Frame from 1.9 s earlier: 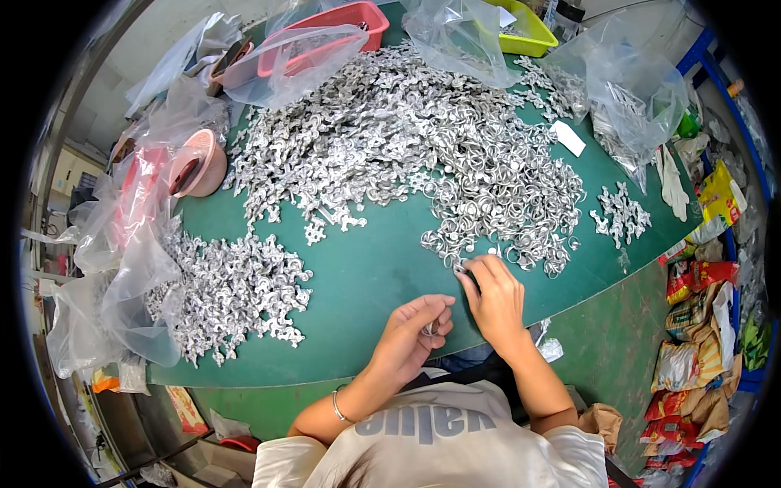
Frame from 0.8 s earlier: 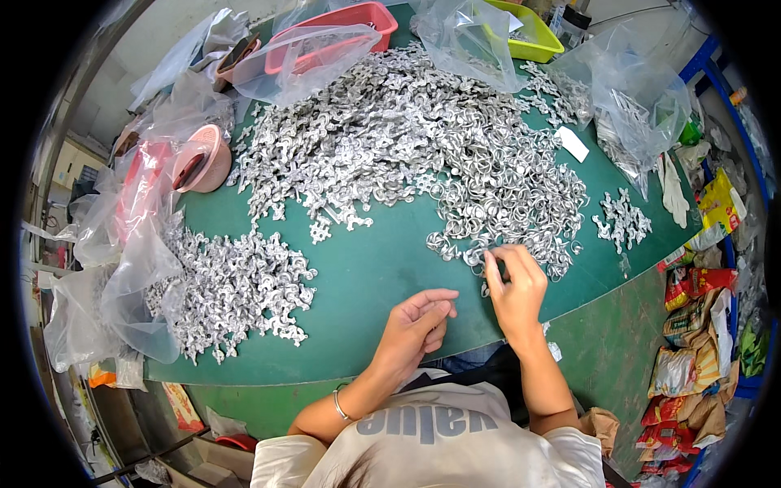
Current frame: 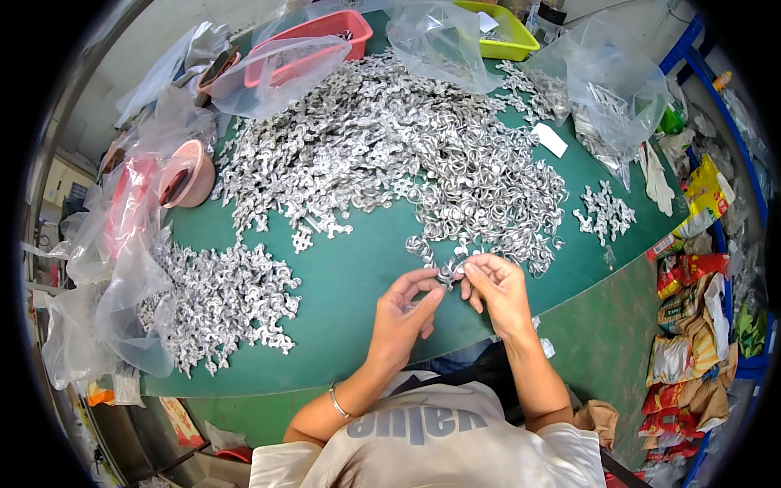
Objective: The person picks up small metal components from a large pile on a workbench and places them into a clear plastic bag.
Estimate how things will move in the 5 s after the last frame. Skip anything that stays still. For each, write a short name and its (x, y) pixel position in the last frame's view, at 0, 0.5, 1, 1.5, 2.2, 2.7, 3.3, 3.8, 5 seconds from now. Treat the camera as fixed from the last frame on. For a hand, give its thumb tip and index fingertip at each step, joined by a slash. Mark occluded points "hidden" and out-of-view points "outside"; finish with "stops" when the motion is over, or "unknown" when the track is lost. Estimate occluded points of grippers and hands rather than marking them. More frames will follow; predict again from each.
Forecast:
handful of small metal parts: hidden (410, 300) (412, 313) (414, 328) (409, 329) (394, 321) (400, 335) (401, 337) hidden
silver ring with disc: hidden hidden hidden (458, 310) (444, 307) (430, 306) hidden hidden hidden
silver ring with disc: hidden hidden hidden hidden hidden hidden (451, 308) (432, 320) hidden
left hand: (441, 294)/(436, 274) (437, 288)/(438, 277) (426, 282)/(431, 266) (456, 327)/(457, 294) (442, 323)/(441, 296) (420, 313)/(418, 285) (442, 324)/(440, 296) (442, 327)/(438, 293) (274, 116)/(270, 93)
right hand: (468, 266)/(462, 267) (465, 279)/(461, 280) (475, 280)/(477, 276) (464, 314)/(472, 297) (463, 309)/(460, 294) (437, 260)/(434, 247) (453, 304)/(447, 295) (442, 315)/(441, 305) (456, 266)/(454, 258)

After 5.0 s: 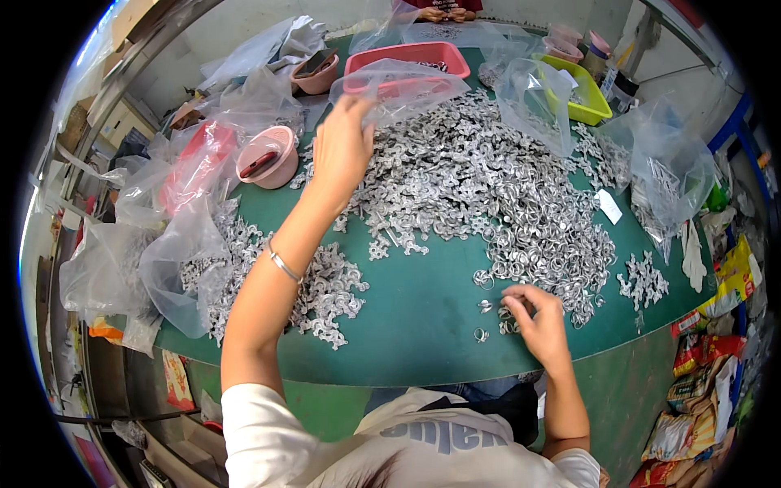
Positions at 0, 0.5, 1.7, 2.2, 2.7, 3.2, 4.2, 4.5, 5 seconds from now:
clear plastic bag: (398, 93) (383, 91) (391, 98) (343, 74) (316, 82) stops
handful of small metal parts: hidden hidden hidden hidden (354, 196) (342, 205) (365, 242) (368, 244) (373, 236)
silver ring with disc: hidden hidden hidden (422, 103) (411, 166) (407, 175) (442, 223) (446, 225) (445, 217)
left hand: (374, 126)/(374, 103) (359, 152)/(373, 139) (354, 137)/(363, 130) (339, 134)/(352, 107) (404, 182)/(394, 151) (398, 184)/(386, 157) (425, 236)/(436, 198) (427, 241)/(439, 203) (427, 235)/(441, 202)
right hand: (510, 300)/(509, 293) (396, 98)/(385, 95) (404, 92)/(395, 90) (426, 95)/(418, 87) (417, 150)/(418, 138) (421, 166)/(422, 148) (458, 215)/(476, 205) (460, 221)/(479, 210) (457, 213)/(465, 200)

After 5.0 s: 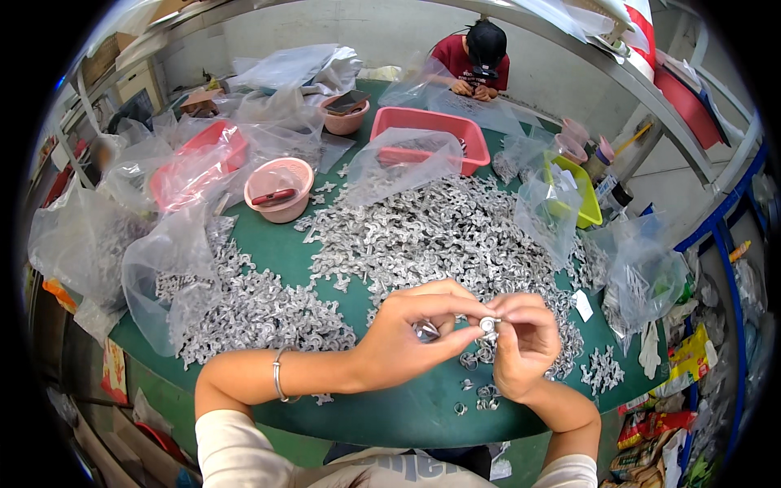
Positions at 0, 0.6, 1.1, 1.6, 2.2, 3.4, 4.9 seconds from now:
clear plastic bag: (403, 165) (408, 168) (422, 191) (415, 172) (429, 175) (460, 194) (460, 194)
handful of small metal parts: (426, 329) hidden hidden hidden hidden (376, 313) (465, 432)
left hand: (472, 338)/(492, 316) (386, 183)/(381, 181) (393, 213)/(395, 216) (392, 176)/(389, 178) (388, 176)/(385, 176) (414, 306)/(411, 290) (492, 432)/(503, 413)
right hand: (494, 322)/(507, 315) (420, 169)/(412, 163) (425, 162)/(427, 159) (446, 195)/(439, 174) (478, 262)/(483, 249) (508, 393)/(510, 385) (501, 424)/(491, 417)

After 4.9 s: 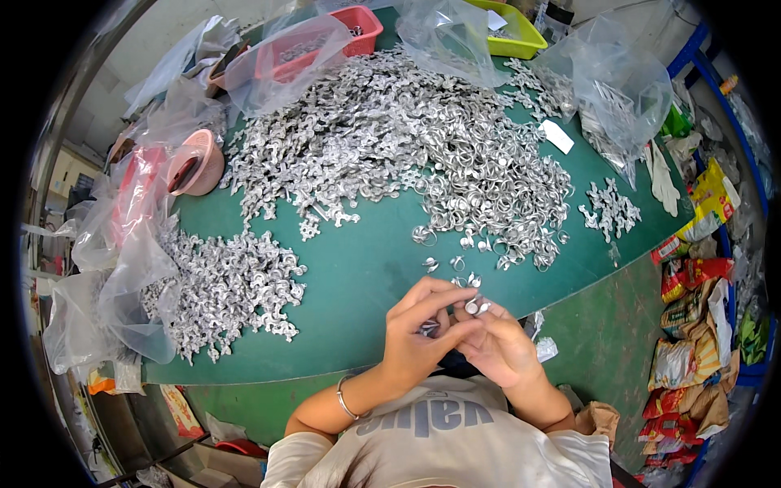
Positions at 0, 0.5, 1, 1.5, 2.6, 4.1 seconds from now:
handful of small metal parts: (428, 328) (405, 317) (385, 306) (433, 327) (357, 262) (393, 321)
silver ring with disc: hidden (452, 288) (480, 286) (479, 309) hidden hidden
left hand: (468, 320)/(471, 292) (263, 61)/(251, 49) (417, 295)/(425, 285) (474, 324)/(476, 293) (398, 252)/(403, 239) (428, 317)/(434, 295)
right hand: (479, 307)/(464, 301) (460, 294)/(456, 282) (486, 291)/(487, 273) (490, 300)/(478, 305) (475, 288)/(482, 267) (454, 314)/(454, 304)

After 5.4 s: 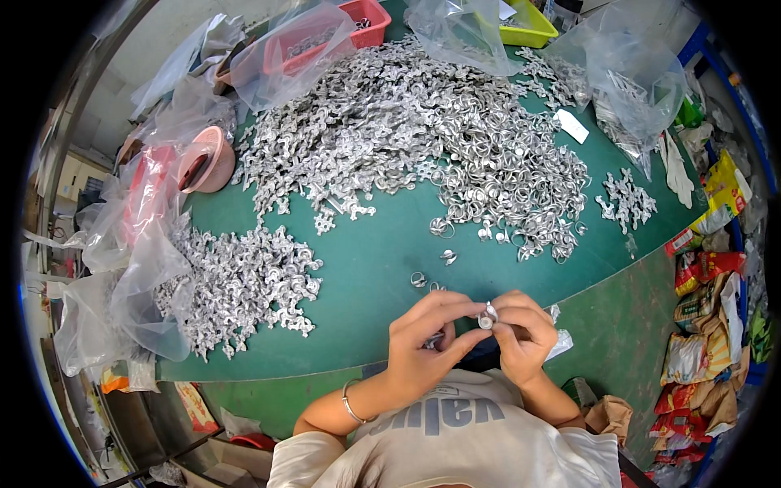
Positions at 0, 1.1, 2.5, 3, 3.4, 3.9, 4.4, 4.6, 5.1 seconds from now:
handful of small metal parts: (433, 340) hidden (419, 351) (428, 348) (437, 349) (449, 359) hidden hidden hidden
linked silver rings with discs: (487, 318) (457, 291) (485, 342) (490, 349) (508, 347) (518, 350) (519, 297) (512, 289) (495, 282)
left hand: (478, 332)/(477, 307) (436, 297)/(436, 290) (471, 355)/(478, 332) (478, 358)/(485, 336) (488, 356)/(495, 336) (503, 368)/(509, 345) (463, 312)/(453, 286) (471, 300)/(458, 281) (445, 291)/(442, 279)
right hand: (487, 320)/(494, 314) (463, 304)/(471, 286) (478, 355)/(494, 337) (492, 352)/(500, 335) (510, 346)/(521, 340) (522, 349)/(532, 342) (527, 304)/(528, 299) (521, 295)/(520, 290) (503, 280)/(500, 279)

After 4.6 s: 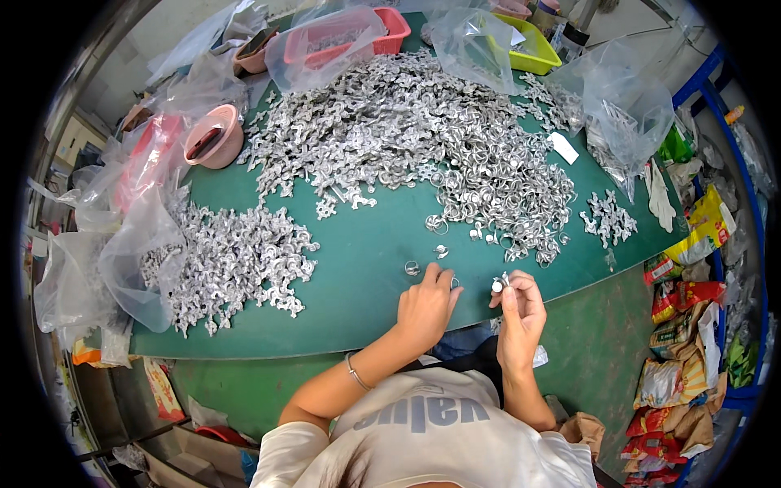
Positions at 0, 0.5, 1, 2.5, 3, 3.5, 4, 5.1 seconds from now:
handful of small metal parts: hidden hidden hidden (418, 335) (429, 341) (434, 342) (406, 317) (416, 333)
linked silver rings with discs: (499, 283) (483, 277) (485, 294) (493, 338) (502, 344) (512, 349) (509, 325) (514, 344)
silver ring with disc: (454, 281) hidden hidden (469, 332) (483, 327) (492, 331) (467, 300) (497, 323)
left hand: (458, 295)/(447, 277) (436, 281)/(434, 270) (418, 371)/(413, 359) (454, 330)/(461, 324) (471, 340)/(478, 321) (477, 341)/(485, 326) (447, 304)/(455, 301) (460, 330)/(465, 325)
right hand: (507, 288)/(506, 285) (490, 276)/(488, 276) (494, 288)/(483, 280) (462, 343)/(471, 329) (473, 335)/(488, 331) (475, 342)/(493, 336) (492, 340)/(500, 300) (496, 349)/(494, 317)

